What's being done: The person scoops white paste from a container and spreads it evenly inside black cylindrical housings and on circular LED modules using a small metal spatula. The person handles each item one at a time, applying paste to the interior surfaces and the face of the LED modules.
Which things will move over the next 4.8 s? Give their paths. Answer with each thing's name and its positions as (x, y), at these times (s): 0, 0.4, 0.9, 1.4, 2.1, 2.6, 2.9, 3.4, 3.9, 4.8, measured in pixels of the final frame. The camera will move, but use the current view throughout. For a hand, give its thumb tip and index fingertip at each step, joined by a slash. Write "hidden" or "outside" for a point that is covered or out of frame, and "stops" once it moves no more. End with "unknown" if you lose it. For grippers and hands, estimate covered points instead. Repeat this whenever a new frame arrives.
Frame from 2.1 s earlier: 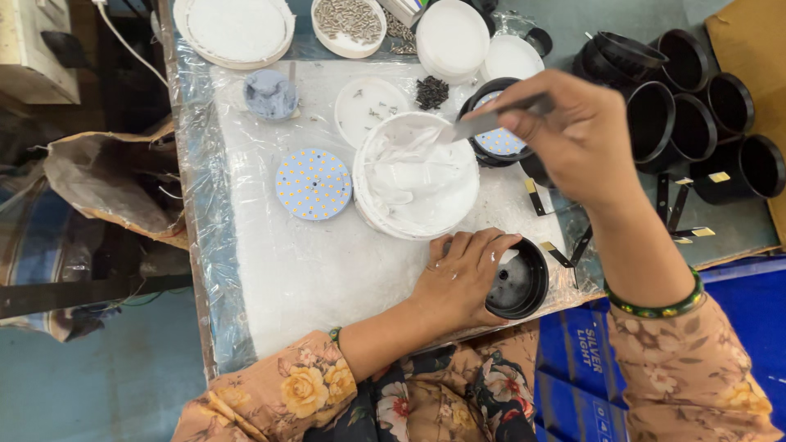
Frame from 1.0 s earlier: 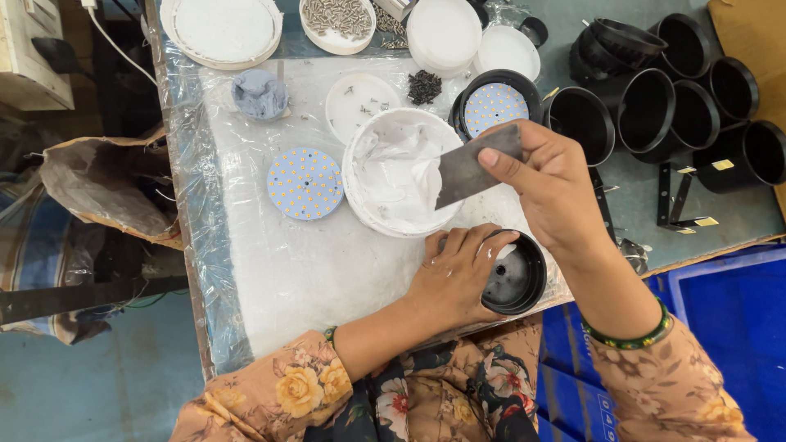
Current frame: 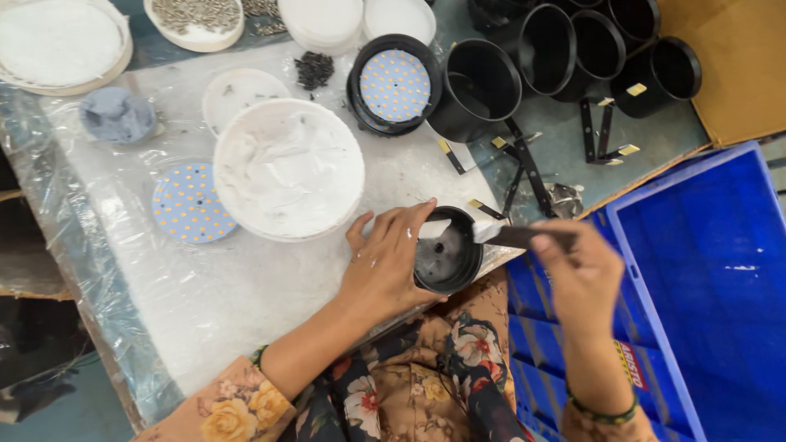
small metal spatula: (522, 237) (443, 234) (448, 246) (439, 231) (441, 229) (469, 235) (492, 239) (510, 233) (486, 233) (439, 233)
shallow black round housing: (442, 250) (440, 251) (441, 250) (440, 251) (441, 250) (441, 249) (441, 246) (446, 226) (444, 221) (439, 238)
left hand: (445, 305)/(428, 203) (448, 298)/(429, 204) (450, 297)/(425, 205) (450, 292)/(427, 206) (450, 295)/(428, 204) (452, 294)/(426, 204) (450, 297)/(424, 200) (451, 288)/(423, 192) (444, 290)/(418, 187) (441, 286)/(413, 188)
right hand: (538, 236)/(539, 225) (469, 252)/(450, 240) (463, 278)/(446, 257) (467, 252)/(446, 239) (469, 245)/(452, 230) (490, 255)/(483, 240) (508, 243)/(501, 232) (528, 239)/(520, 226) (496, 238)/(490, 225) (458, 240)/(440, 226)

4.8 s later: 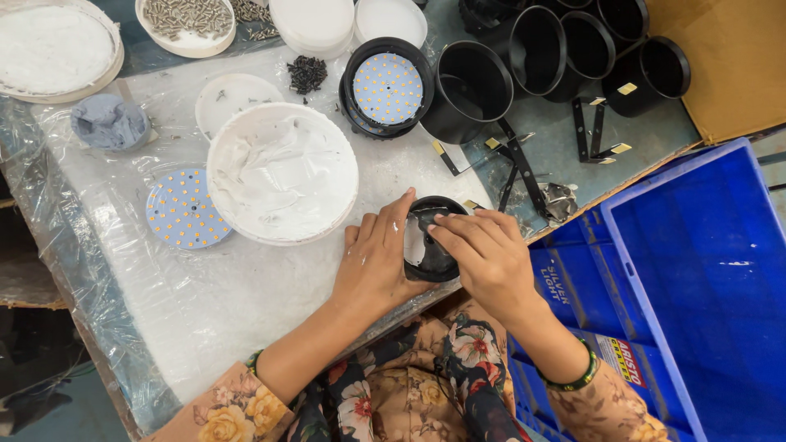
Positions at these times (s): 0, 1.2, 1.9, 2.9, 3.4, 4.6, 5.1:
small metal spatula: (432, 233) (489, 249) (499, 195) (437, 236) (428, 233) (429, 229) (432, 227)
right hand: (452, 240)/(433, 226) (510, 253)/(501, 242) (519, 200)/(512, 187) (454, 261)/(439, 244) (437, 257)/(425, 239) (454, 254)/(432, 239) (462, 246)/(440, 231)

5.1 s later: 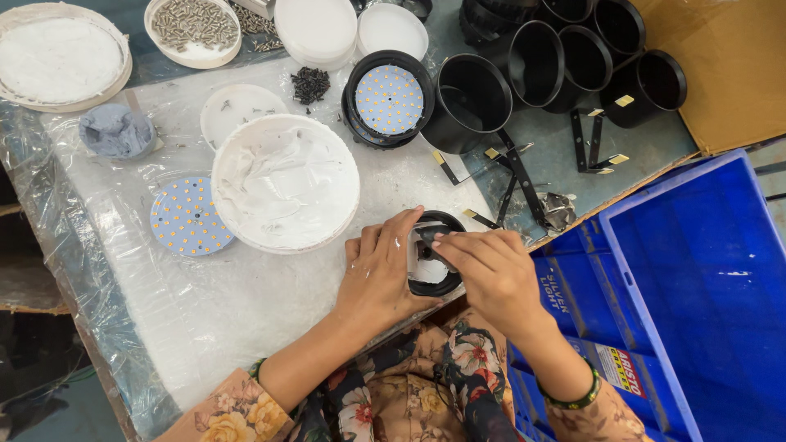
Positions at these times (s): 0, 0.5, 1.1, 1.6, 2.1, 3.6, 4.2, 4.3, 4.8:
small metal spatula: (432, 238) (440, 252) (500, 251) (501, 221) (479, 234) (440, 248) (429, 248) (430, 259) (427, 241)
left hand: (437, 311)/(416, 209) (437, 308)/(415, 208) (446, 308)/(416, 203) (442, 299)/(409, 205) (440, 306)/(414, 204) (438, 297)/(412, 204) (429, 292)/(414, 206) (424, 289)/(415, 205) (434, 297)/(413, 208)
right hand: (461, 257)/(440, 243) (468, 277)/(455, 262) (523, 253)/(511, 240) (520, 221)/(511, 209) (494, 233)/(485, 221) (466, 269)/(449, 255) (447, 275)/(430, 259) (449, 284)/(432, 268) (448, 264)/(432, 249)

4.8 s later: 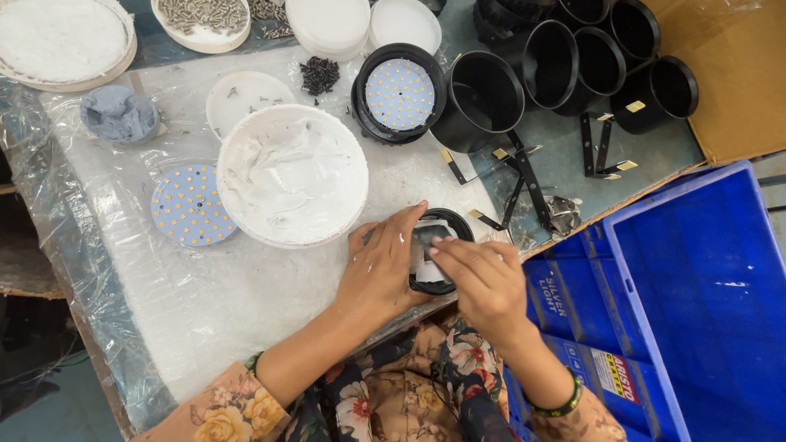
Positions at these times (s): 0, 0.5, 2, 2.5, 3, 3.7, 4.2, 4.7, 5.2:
small metal spatula: (432, 239) (449, 241) (265, 170) (290, 208) (363, 178) (451, 168) (638, 221) (637, 247) (606, 270)
shallow black round housing: (436, 252) (434, 251) (430, 248) (437, 254) (432, 248) (439, 253) (493, 288) stops
circular LED module: (194, 204) (194, 204) (194, 204) (194, 204) (194, 204) (194, 204) (194, 204) (206, 205) (370, 350)
left hand: (436, 297)/(418, 205) (442, 297)/(418, 204) (437, 303)/(417, 212) (439, 300)/(419, 225) (440, 302)/(426, 206) (448, 306)/(436, 208) (342, 320)/(331, 319) (252, 233)/(202, 168) (307, 393)/(368, 258)
right hand: (453, 264)/(437, 249) (477, 260)/(457, 250) (303, 168)/(266, 166) (337, 204)/(298, 201) (372, 171)/(360, 156) (474, 168)/(469, 149) (648, 233)/(640, 220) (652, 263)/(648, 249) (625, 285)/(628, 265)

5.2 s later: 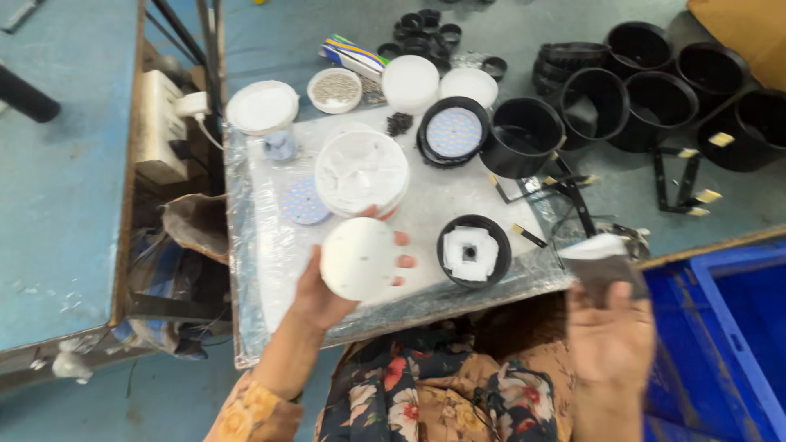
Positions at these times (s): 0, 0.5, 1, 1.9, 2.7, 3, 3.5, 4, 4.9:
small metal spatula: (604, 273) (485, 281) (482, 257) (488, 259) (481, 252) (479, 251) (479, 255) (473, 249) (480, 246)
circular LED module: (360, 258) (466, 248) (456, 231) stops
left hand: (310, 247)/(375, 211) (435, 232)/(493, 223) (428, 222)/(482, 207) (425, 225)/(478, 209) (430, 232)/(480, 211) (428, 229)/(479, 211) (430, 230)/(476, 210) (436, 235)/(478, 212) (434, 236)/(480, 213)
right hand: (624, 287)/(627, 268) (502, 315)/(500, 299) (499, 288)/(491, 268) (507, 286)/(494, 272) (520, 277)/(494, 260) (516, 276)/(489, 258) (511, 276)/(494, 265) (510, 269)/(486, 256) (503, 261)/(496, 253)

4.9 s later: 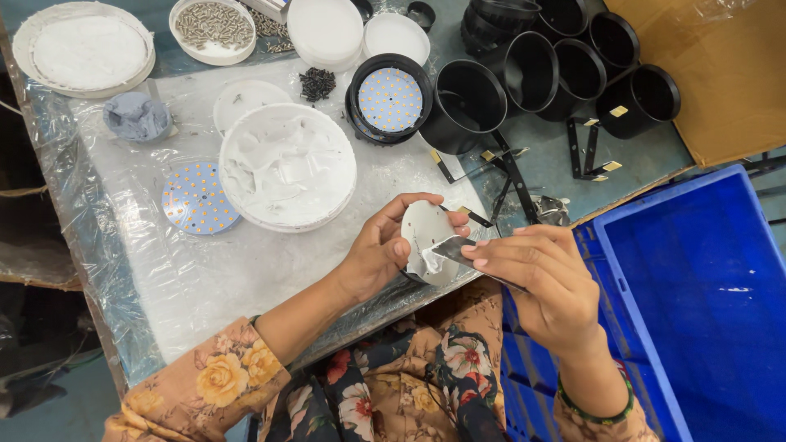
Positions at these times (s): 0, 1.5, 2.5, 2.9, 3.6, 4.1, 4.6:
small metal spatula: (461, 252) (477, 266) (474, 281) (474, 261) (471, 295) (471, 284) (508, 273)
left hand: (406, 245)/(442, 200) (406, 247)/(437, 194) (416, 253)/(424, 190) (422, 264)/(444, 201) (416, 252)/(432, 191) (415, 253)/(431, 189) (438, 289)/(447, 193)
right hand: (489, 267)/(485, 261) (509, 278)/(506, 273) (500, 297)/(498, 288) (498, 277)/(493, 267) (504, 311)/(498, 304) (500, 305)/(492, 296) (522, 283)/(523, 269)

